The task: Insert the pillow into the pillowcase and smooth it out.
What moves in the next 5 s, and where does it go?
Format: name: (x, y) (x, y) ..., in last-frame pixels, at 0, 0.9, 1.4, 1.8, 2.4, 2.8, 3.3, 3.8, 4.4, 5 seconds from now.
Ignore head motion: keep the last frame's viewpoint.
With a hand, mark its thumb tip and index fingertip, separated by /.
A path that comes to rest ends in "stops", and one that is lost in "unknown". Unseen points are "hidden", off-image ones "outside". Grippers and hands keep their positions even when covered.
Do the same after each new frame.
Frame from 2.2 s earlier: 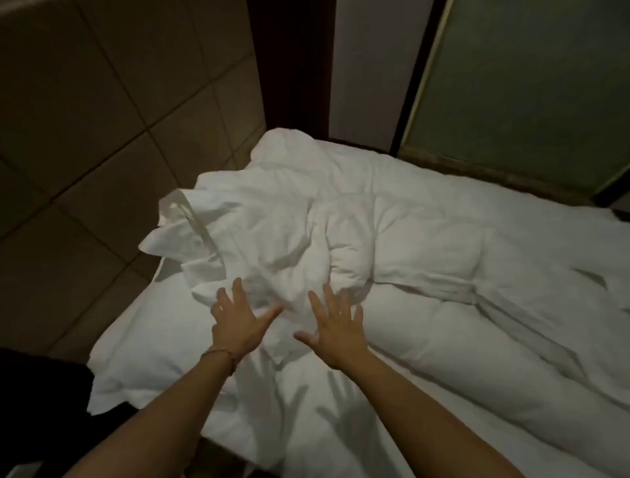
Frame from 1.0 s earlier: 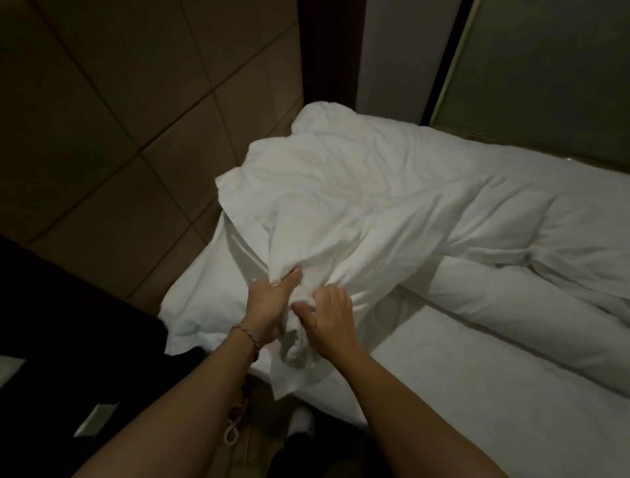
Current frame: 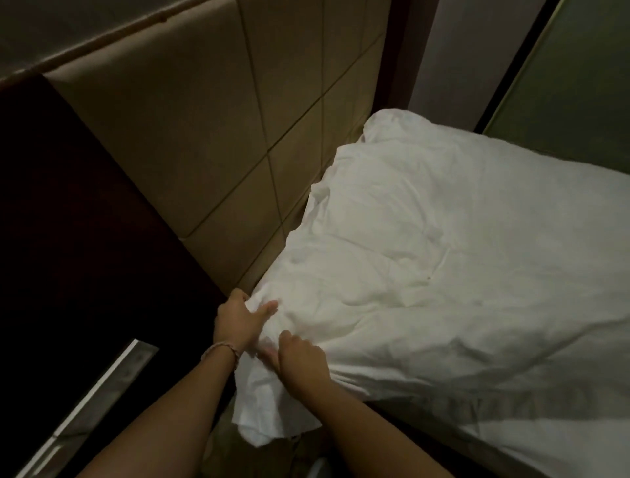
white duvet: (502, 266) (445, 242) (445, 242) (445, 242) (600, 278) (606, 278) outside outside outside outside
left hand: (278, 304)/(251, 308) outside outside outside outside outside outside outside outside outside
right hand: (258, 349)/(282, 343) outside outside outside outside outside outside unknown

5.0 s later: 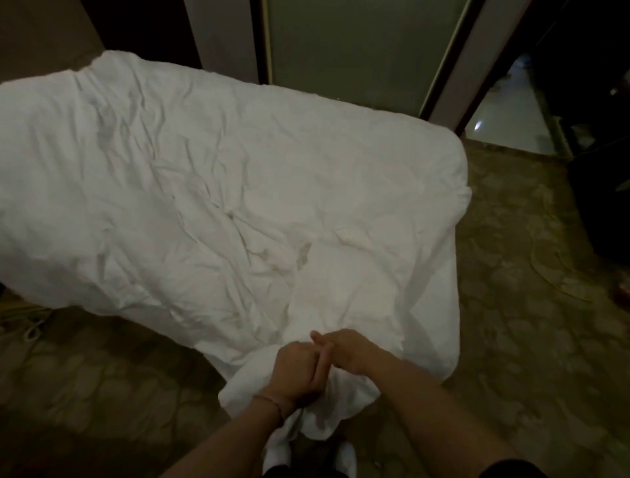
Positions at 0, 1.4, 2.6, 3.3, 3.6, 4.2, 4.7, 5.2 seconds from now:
white duvet: (236, 217) (468, 313) (430, 320) (261, 214) stops
left hand: (326, 344)/(319, 370) outside outside/(560, 456) (401, 398)/(358, 327) (223, 322)/(189, 273) (8, 219)/outside outside outside
right hand: (308, 332)/(321, 346) outside outside (471, 417)/(467, 405) (304, 316)/(322, 306) (91, 191)/(145, 189) (22, 145)/(80, 158) outside

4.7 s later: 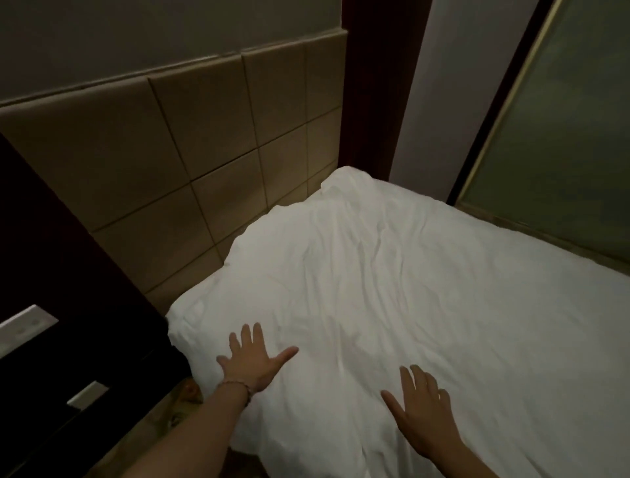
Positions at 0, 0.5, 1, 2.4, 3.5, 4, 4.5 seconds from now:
white duvet: (413, 330) (413, 330) (305, 290) (343, 365) (404, 359) (412, 305) (386, 320)
left hand: (295, 343)/(254, 320) (228, 300)/(196, 297) (214, 304)/(208, 312) (267, 453)/(251, 397) (294, 313)/(284, 319) (353, 272)/(338, 274) (299, 300)/(295, 296)
right hand: (388, 384)/(403, 373) (243, 320)/(266, 301) (226, 331)/(247, 309) (283, 476)/(313, 450) (345, 391)/(368, 392) (390, 307)/(404, 334) (332, 345)/(353, 344)

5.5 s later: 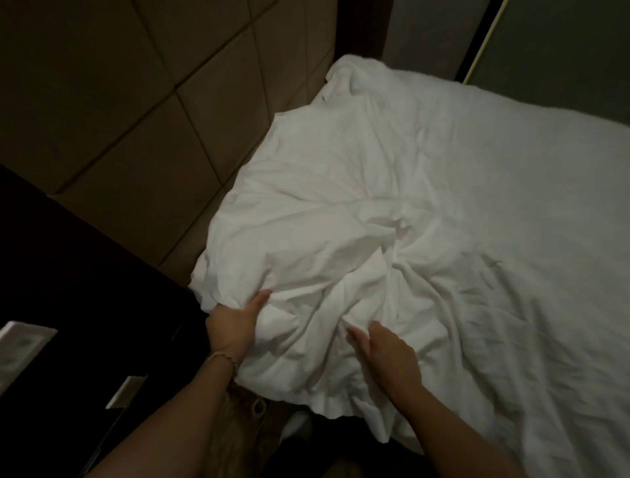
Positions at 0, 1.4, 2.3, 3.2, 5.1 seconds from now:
white duvet: (443, 251) (561, 152) (456, 136) (426, 141) (398, 133)
left hand: (268, 291)/(240, 298) outside/(318, 47) (335, 87)/(313, 99) (294, 132)/(282, 162) (262, 155)/(264, 170)
right hand: (352, 332)/(367, 332) (612, 14)/(611, 72) (449, 93)/(459, 106) (357, 101)/(365, 120) (366, 58)/(380, 56)

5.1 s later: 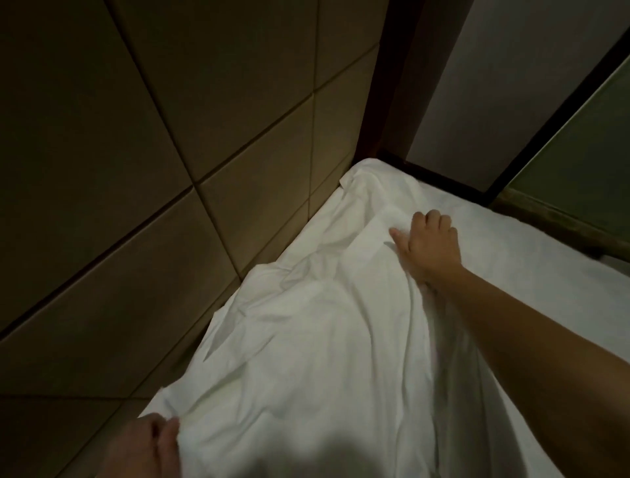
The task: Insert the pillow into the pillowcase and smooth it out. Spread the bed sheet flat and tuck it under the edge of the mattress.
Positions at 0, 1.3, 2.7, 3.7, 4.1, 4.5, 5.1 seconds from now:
white duvet: (433, 355) (392, 402) outside stops
left hand: (178, 415)/(182, 430) (171, 391)/(159, 396) outside unknown
right hand: (396, 228)/(419, 220) (228, 332)/(250, 319) outside unknown

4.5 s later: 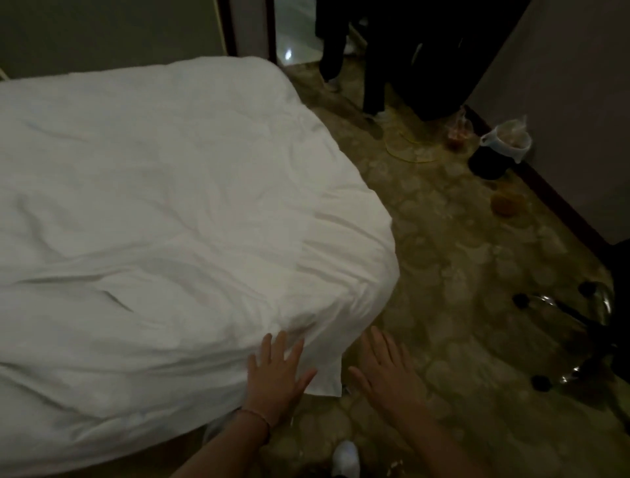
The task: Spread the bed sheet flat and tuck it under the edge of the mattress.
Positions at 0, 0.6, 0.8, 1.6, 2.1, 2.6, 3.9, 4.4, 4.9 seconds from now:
white duvet: (157, 232) (157, 232) (157, 232) (157, 232) (273, 292) (275, 289) (67, 262) (79, 213) (214, 80)
left hand: (312, 364)/(296, 360) (332, 385)/(321, 365) (328, 383)/(315, 359) (320, 379)/(308, 359) (321, 376)/(309, 358) (351, 381)/(336, 372) (321, 293)/(309, 306) (222, 191)/(213, 229) outside
right hand: (355, 361)/(369, 346) (344, 373)/(350, 362) (341, 374)/(345, 362) (314, 379)/(319, 367) (320, 372)/(323, 366) (351, 359)/(359, 358) (476, 164)/(468, 167) (473, 115)/(471, 102) outside

